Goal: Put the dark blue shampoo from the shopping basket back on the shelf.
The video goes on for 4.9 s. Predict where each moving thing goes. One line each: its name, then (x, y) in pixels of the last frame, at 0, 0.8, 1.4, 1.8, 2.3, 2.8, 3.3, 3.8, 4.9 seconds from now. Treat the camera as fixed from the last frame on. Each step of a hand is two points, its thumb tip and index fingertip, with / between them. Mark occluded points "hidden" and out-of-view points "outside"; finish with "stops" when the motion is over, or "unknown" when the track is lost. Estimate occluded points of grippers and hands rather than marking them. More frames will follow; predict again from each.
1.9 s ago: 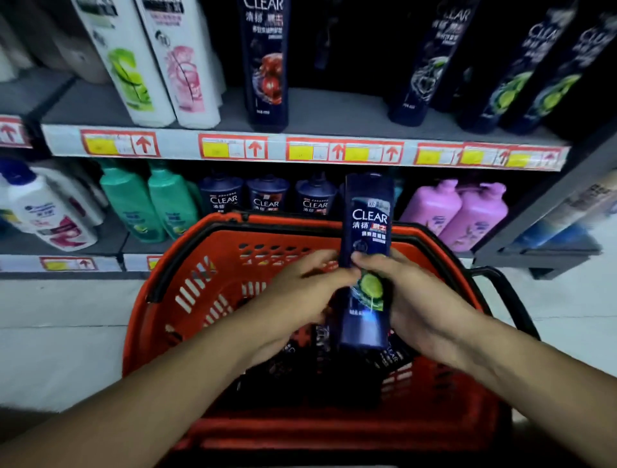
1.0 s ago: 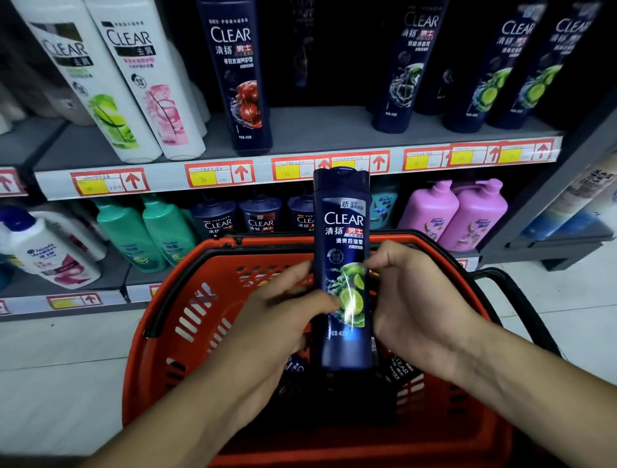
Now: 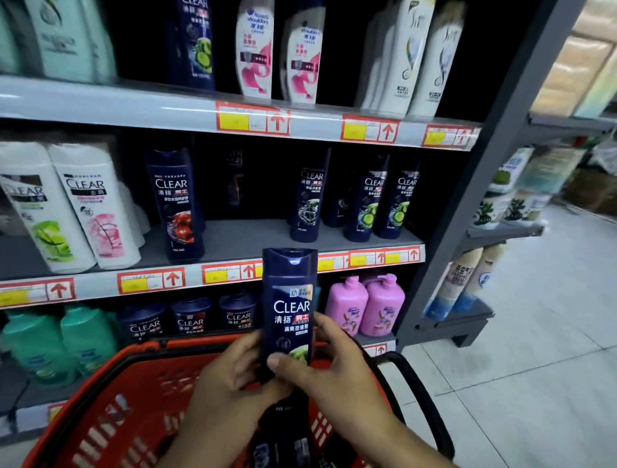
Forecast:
dark blue Clear shampoo bottle with lime label: (288, 326) (315, 327) (273, 274) (271, 228) (258, 215) (281, 217) (325, 208) (333, 207) (342, 205)
dark blue Clear shampoo bottle with silver emblem: (309, 195) (309, 195) (309, 195) (315, 194) (282, 183) (253, 194) stops
left hand: (298, 394)/(285, 334) (315, 375)/(305, 323) (270, 298)/(255, 259) (270, 253)/(256, 222) (262, 238)/(247, 210) (285, 235)/(271, 204) (325, 224)/(315, 197) (333, 220)/(320, 197) (263, 221)/(243, 200)
right hand: (271, 362)/(288, 321) (317, 325)/(314, 313) (308, 253)/(301, 265) (299, 210)/(322, 198) (264, 218)/(270, 202) (310, 203)/(303, 204) (324, 207)/(325, 194) (334, 205)/(337, 193) (292, 233)/(292, 228)

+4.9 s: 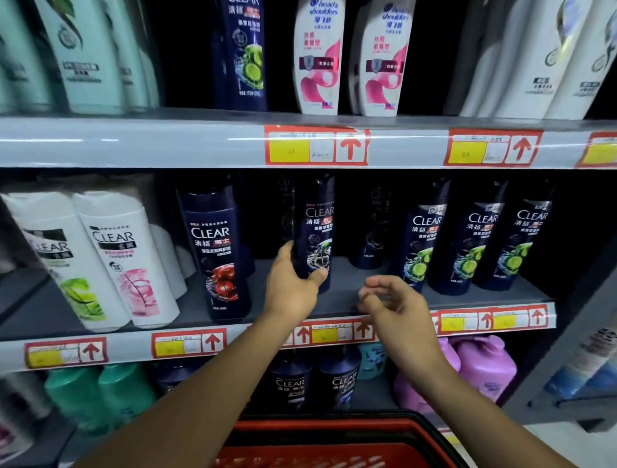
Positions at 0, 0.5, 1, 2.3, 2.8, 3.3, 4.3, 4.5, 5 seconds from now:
dark blue Clear shampoo bottle with silver emblem: (315, 232) (338, 237) (347, 236) hidden (346, 238) stops
small dark blue Clear shampoo bottle with red tag: hidden hidden hidden outside outside outside (295, 369) (237, 287) outside
left hand: (323, 270)/(299, 242) (337, 277)/(327, 250) (349, 279)/(322, 244) outside outside outside (298, 435)/(301, 367) (257, 355)/(251, 284) outside
right hand: (362, 291)/(362, 285) (374, 298)/(371, 291) (378, 283)/(377, 274) outside outside (311, 399)/(316, 409) (300, 390)/(301, 365) (267, 335)/(273, 297) outside

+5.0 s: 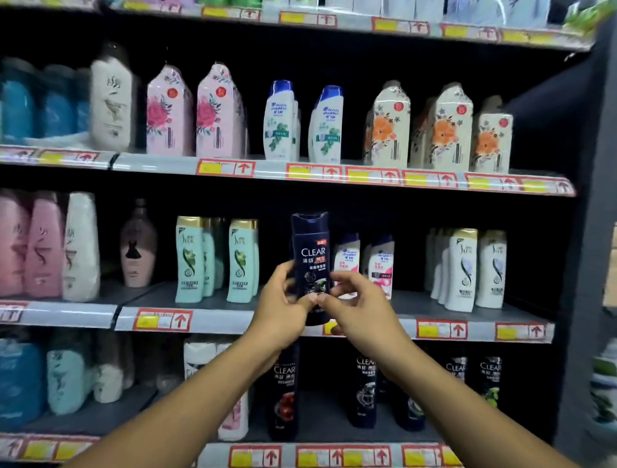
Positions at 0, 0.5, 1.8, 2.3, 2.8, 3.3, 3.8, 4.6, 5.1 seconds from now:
small dark blue Clear shampoo bottle with red tag: (311, 268) (312, 266) (357, 223) (334, 254) (323, 269) (316, 262) stops
left hand: (316, 295)/(306, 260) (310, 283)/(306, 260) (356, 257)/(353, 225) (333, 280)/(323, 249) (317, 286)/(314, 265) (319, 277)/(301, 253) (303, 451)/(293, 422) outside outside
right hand: (321, 294)/(324, 274) (325, 289)/(322, 277) (379, 257)/(373, 245) (346, 279)/(346, 268) (325, 281)/(330, 274) (328, 268)/(336, 259) outside outside outside

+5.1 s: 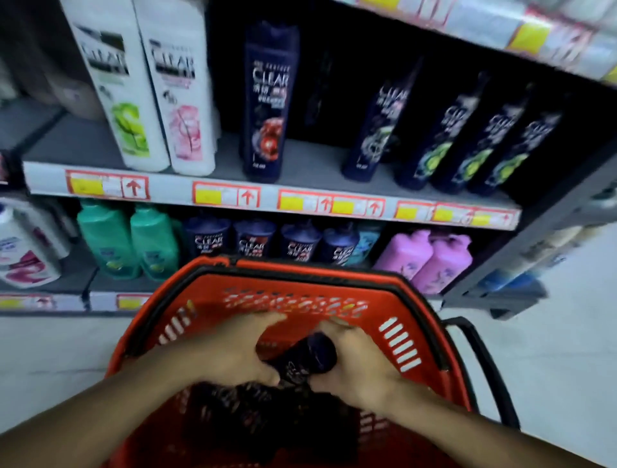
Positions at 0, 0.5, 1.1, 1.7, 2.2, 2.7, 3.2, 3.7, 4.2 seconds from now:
dark blue Clear shampoo bottle with silver emblem: (380, 124) (380, 124) (380, 124) (379, 110) (358, 100) (337, 98) stops
dark blue Clear shampoo bottle with lime label: (301, 360) (423, 332) (392, 172) (359, 102) (361, 95) (430, 102) (422, 112) (431, 111) (431, 111)
left hand: (281, 382)/(290, 314) (383, 359)/(379, 293) (372, 211)/(369, 170) (350, 148)/(341, 113) (353, 146)/(352, 110) (413, 143)/(414, 113) (416, 135)/(397, 107) (346, 279)/(332, 249) (241, 339)/(253, 317)
right hand: (309, 383)/(311, 351) (410, 305)/(417, 256) (427, 167)/(423, 165) (358, 135)/(374, 117) (328, 111)/(337, 124) (442, 152)/(429, 158) (445, 167)/(437, 164) (372, 265)/(373, 275) (291, 383)/(301, 389)

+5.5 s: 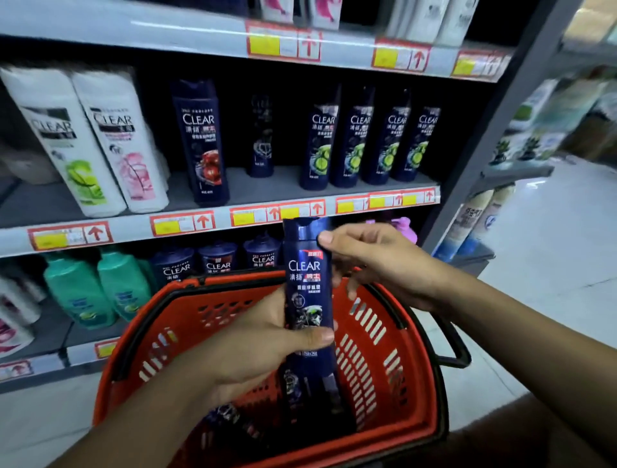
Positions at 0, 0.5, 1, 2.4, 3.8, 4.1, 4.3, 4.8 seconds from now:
small dark blue Clear shampoo bottle with red tag: (309, 297) (309, 200) (319, 150) outside hidden hidden hidden hidden
dark blue Clear shampoo bottle with silver emblem: (234, 426) hidden hidden hidden (241, 423) (245, 400) (283, 368) (310, 276)
left hand: (331, 340)/(333, 289) (339, 233)/(326, 180) (356, 194)/(342, 117) outside (206, 353)/(214, 330) (213, 346)/(231, 326) (258, 355)/(263, 311) (336, 315)/(326, 294)
right hand: (323, 239)/(321, 258) (334, 192)/(335, 182) (335, 144)/(337, 136) outside (248, 453)/(250, 417) (283, 418)/(276, 387) (322, 374)/(300, 344) (345, 217)/(357, 186)

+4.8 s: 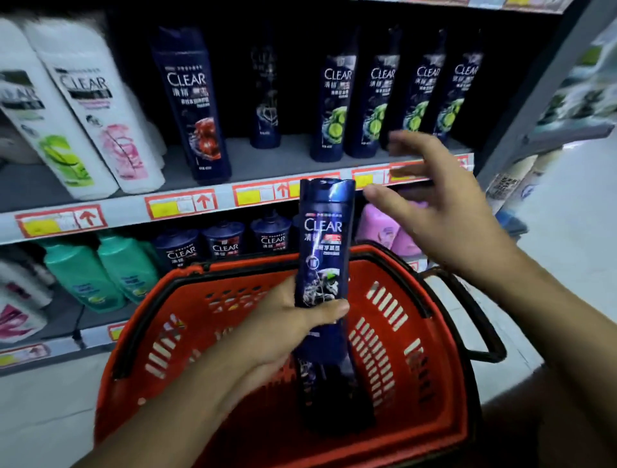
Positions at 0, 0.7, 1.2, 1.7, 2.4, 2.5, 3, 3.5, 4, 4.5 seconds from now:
dark blue Clear shampoo bottle with silver emblem: (323, 270) (329, 227) (336, 222) (269, 100) (281, 81) (279, 85) (279, 91) (278, 125) hidden hidden
dark blue Clear shampoo bottle: (320, 363) (320, 363) (320, 363) (320, 363) (320, 363) (320, 363) (320, 363) (320, 363) (321, 363) (287, 377)
left hand: (353, 311)/(342, 284) (352, 292)/(338, 249) (345, 275)/(336, 222) (296, 154)/(272, 109) (295, 126)/(275, 91) (295, 131)/(274, 99) (286, 135)/(242, 91) (265, 329)/(248, 307) (256, 372)/(246, 348) (254, 370)/(249, 347)
right hand: (365, 196)/(380, 157) (334, 259)/(324, 238) (334, 260)/(337, 215) (307, 119)/(291, 111) (306, 115)/(302, 88) (301, 123)/(298, 96) (292, 130)/(302, 113) (319, 347)/(326, 353) (295, 379)/(306, 381) (270, 388)/(291, 375)

